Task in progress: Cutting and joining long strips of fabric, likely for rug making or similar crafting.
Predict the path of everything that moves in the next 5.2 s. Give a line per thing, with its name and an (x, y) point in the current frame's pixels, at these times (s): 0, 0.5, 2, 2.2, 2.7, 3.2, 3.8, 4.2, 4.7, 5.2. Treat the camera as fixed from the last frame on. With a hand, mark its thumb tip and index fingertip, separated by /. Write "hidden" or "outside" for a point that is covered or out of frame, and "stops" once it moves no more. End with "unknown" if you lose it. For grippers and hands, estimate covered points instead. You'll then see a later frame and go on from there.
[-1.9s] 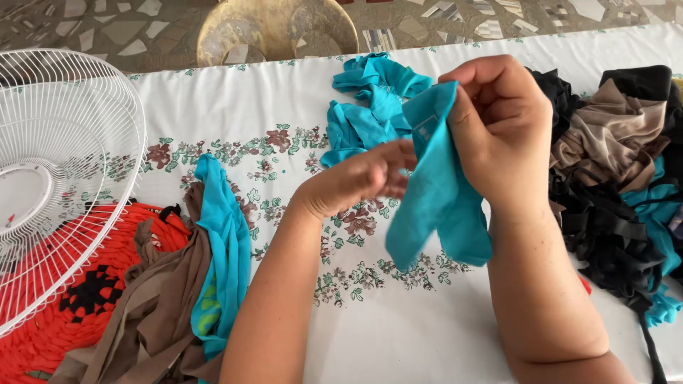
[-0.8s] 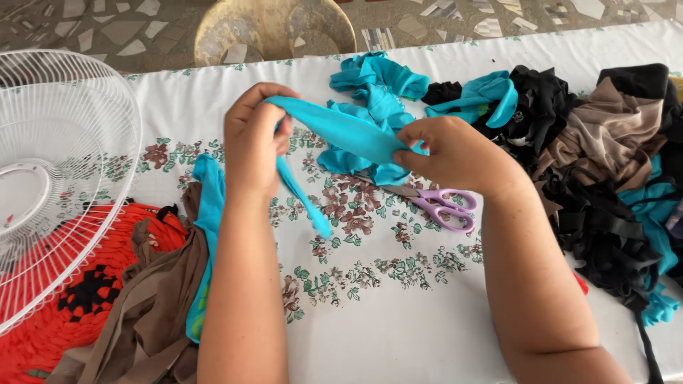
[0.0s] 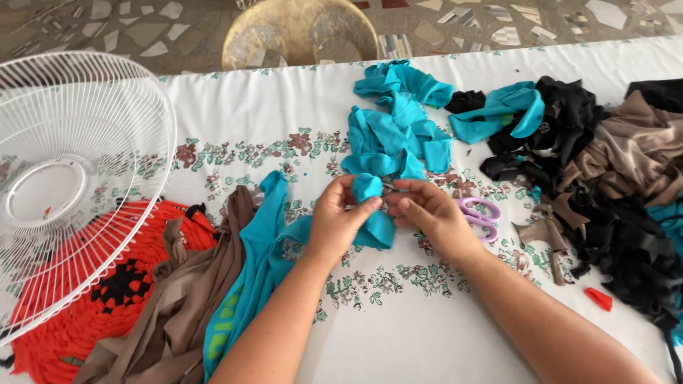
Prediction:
long turquoise fabric strip: (300, 230) (312, 229) (314, 227) (315, 225) (317, 225) (315, 228) (311, 227) (313, 226) (313, 227) (312, 220)
left hand: (382, 200)/(371, 184) (389, 206)/(384, 202) (395, 214)/(390, 196) (398, 219)/(388, 193) (397, 225)/(381, 206) (393, 217)/(392, 205) (390, 206)/(386, 204) (389, 204)/(392, 194) (391, 203)/(389, 198) (393, 204)/(398, 194)
right hand: (403, 201)/(397, 182) (394, 206)/(400, 182) (402, 199)/(410, 185) (396, 203)/(390, 192) (395, 206)/(387, 199) (398, 211)/(404, 212) (404, 209)/(405, 201) (395, 212)/(398, 193) (398, 206)/(402, 199) (397, 208)/(407, 200)

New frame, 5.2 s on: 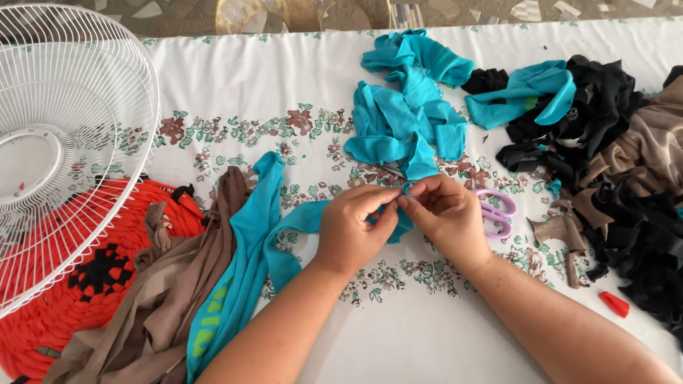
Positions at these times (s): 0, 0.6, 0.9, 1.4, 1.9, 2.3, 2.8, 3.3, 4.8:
long turquoise fabric strip: (306, 215) (304, 219) (306, 219) (304, 219) (305, 218) (288, 220) (284, 221) (292, 216) (302, 217)
purple-handled scissors: (483, 207) (483, 207) (483, 207) (483, 207) (483, 207) (453, 202) (446, 203) (432, 213) (413, 218)
turquoise fabric strip with rounded end: hidden hidden hidden hidden (419, 162) (419, 162) (405, 143) (390, 217) (390, 217)
left hand: (395, 202)/(401, 191) (394, 199)/(392, 191) (396, 207)/(392, 197) (390, 201)/(393, 200) (394, 209)/(392, 201) (357, 186)/(356, 180) (352, 185)/(356, 175) (368, 191)/(370, 181) (385, 202)/(393, 196)
right hand: (398, 204)/(410, 195) (401, 200)/(404, 191) (402, 200)/(406, 195) (402, 204)/(403, 201) (404, 201)/(405, 198) (486, 228)/(484, 203) (462, 240)/(449, 230) (444, 264)/(424, 230) (418, 272)/(439, 227)

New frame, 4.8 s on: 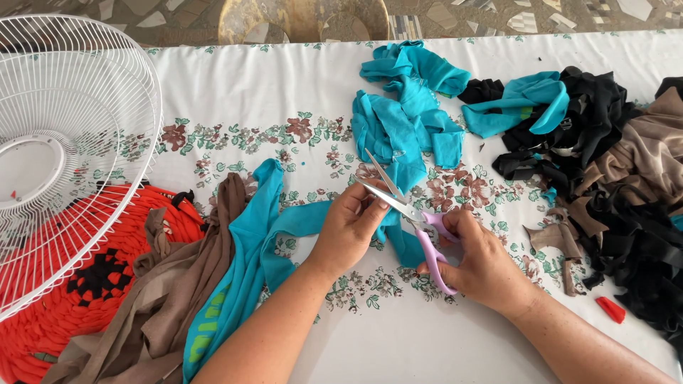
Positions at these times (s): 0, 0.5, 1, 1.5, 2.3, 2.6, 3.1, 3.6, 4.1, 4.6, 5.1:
long turquoise fabric strip: (304, 219) (306, 218) (295, 218) (315, 214) (295, 218) (301, 217) (299, 217) (295, 219) (282, 218) (298, 213) (299, 213)
purple-handled scissors: (415, 219) (416, 218) (436, 191) (459, 180) (431, 143) (411, 153) (432, 136) (407, 150) (401, 154) (428, 145) (419, 151)
left hand: (387, 204)/(394, 197) (391, 202)/(397, 197) (372, 187)/(380, 178) (405, 222)/(415, 209) (382, 211)/(379, 172) (383, 219)/(391, 178) (390, 209)/(385, 170) (376, 191)/(367, 169) (342, 167)/(317, 166) (383, 192)/(361, 178) (384, 190)/(369, 174)
right hand: (420, 273)/(441, 229) (414, 271)/(441, 232) (438, 228)/(456, 205) (431, 228)/(442, 206) (395, 197)/(414, 168) (392, 202)/(408, 181) (400, 180)/(415, 174) (385, 203)/(406, 177) (391, 200)/(404, 183) (392, 192)/(410, 173) (386, 200)/(405, 180)

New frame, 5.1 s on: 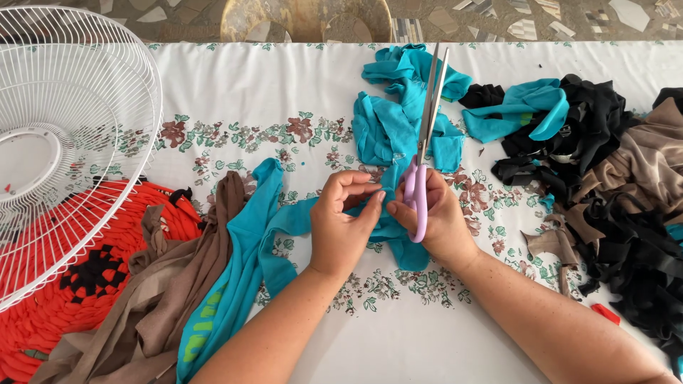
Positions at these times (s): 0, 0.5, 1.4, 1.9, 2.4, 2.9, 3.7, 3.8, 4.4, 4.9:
long turquoise fabric strip: (298, 215) (296, 214) (296, 215) (300, 213) (299, 212) (297, 212) (300, 212) (299, 212) (284, 217) (347, 203)
purple-handled scissors: (420, 157) (433, 151) (438, 149) (429, 147) (440, 143) (435, 148) (434, 157) (437, 156) (387, 165) (366, 178)
left hand: (383, 195)/(370, 179) (380, 197)/(364, 170) (385, 200)/(361, 162) (385, 200)/(382, 180) (388, 199)/(376, 167) (384, 199)/(369, 170) (383, 199)/(388, 185) (389, 202)/(387, 183) (356, 180)/(361, 175) (335, 170)/(304, 158)
right hand: (385, 205)/(405, 185) (391, 199)/(411, 180) (397, 195)/(416, 177) (390, 192)/(408, 182) (404, 188)/(415, 179) (391, 194)/(412, 175) (386, 199)/(412, 184) (390, 196)/(416, 181) (375, 214)/(400, 184) (372, 225)/(401, 184)

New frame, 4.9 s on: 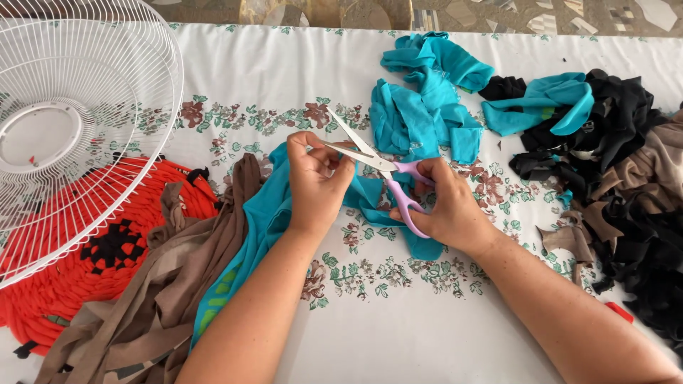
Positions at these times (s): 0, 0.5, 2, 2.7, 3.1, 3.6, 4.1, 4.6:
long turquoise fabric strip: (363, 192) (365, 194) (355, 189) (363, 171) (361, 187) (321, 200) (324, 193) (319, 191)
purple-handled scissors: (384, 167) (387, 169) (426, 140) stops
left hand: (352, 159)/(322, 145) (355, 161)/(322, 155) (336, 153)/(321, 140) (316, 144)/(299, 138) (323, 148)/(308, 141) (378, 186)/(413, 165) (388, 190)/(421, 168) (407, 194)/(411, 179)
right hand: (387, 216)/(418, 175) (397, 208)/(422, 177) (436, 202)/(427, 191) (456, 167)/(458, 157) (446, 166)/(447, 159) (395, 176)/(392, 175) (404, 197)/(410, 184) (419, 178)/(413, 181)

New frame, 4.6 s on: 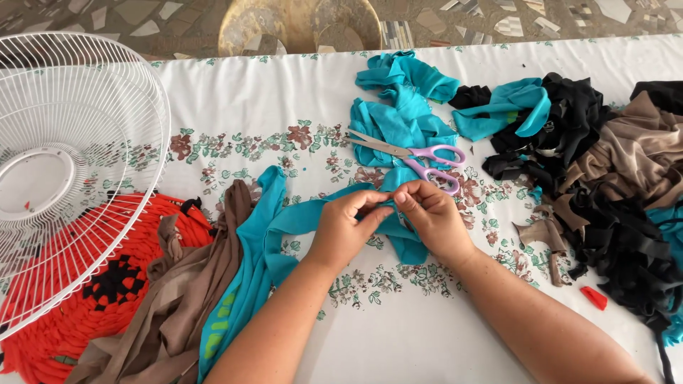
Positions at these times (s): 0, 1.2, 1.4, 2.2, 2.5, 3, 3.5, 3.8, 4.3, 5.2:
long turquoise fabric strip: (306, 214) (299, 217) (297, 215) (301, 219) (302, 218) (375, 204) (400, 209) (414, 206) (417, 190) (419, 194)
left hand: (389, 211)/(391, 197) (380, 201)/(380, 192) (387, 207)/(381, 196) (376, 204)/(365, 191) (374, 199)/(358, 188) (359, 189)/(348, 184) (376, 222)/(384, 188) (399, 215)/(406, 196) (306, 205)/(300, 207) (308, 220)/(324, 176)
right hand: (399, 195)/(394, 197) (391, 200)/(389, 193) (381, 198)/(385, 187) (387, 202)/(390, 196) (385, 202)/(386, 198) (404, 190)/(403, 197) (474, 150)/(472, 146) (468, 156)/(472, 149) (588, 115)/(594, 114) (520, 135)/(496, 141)

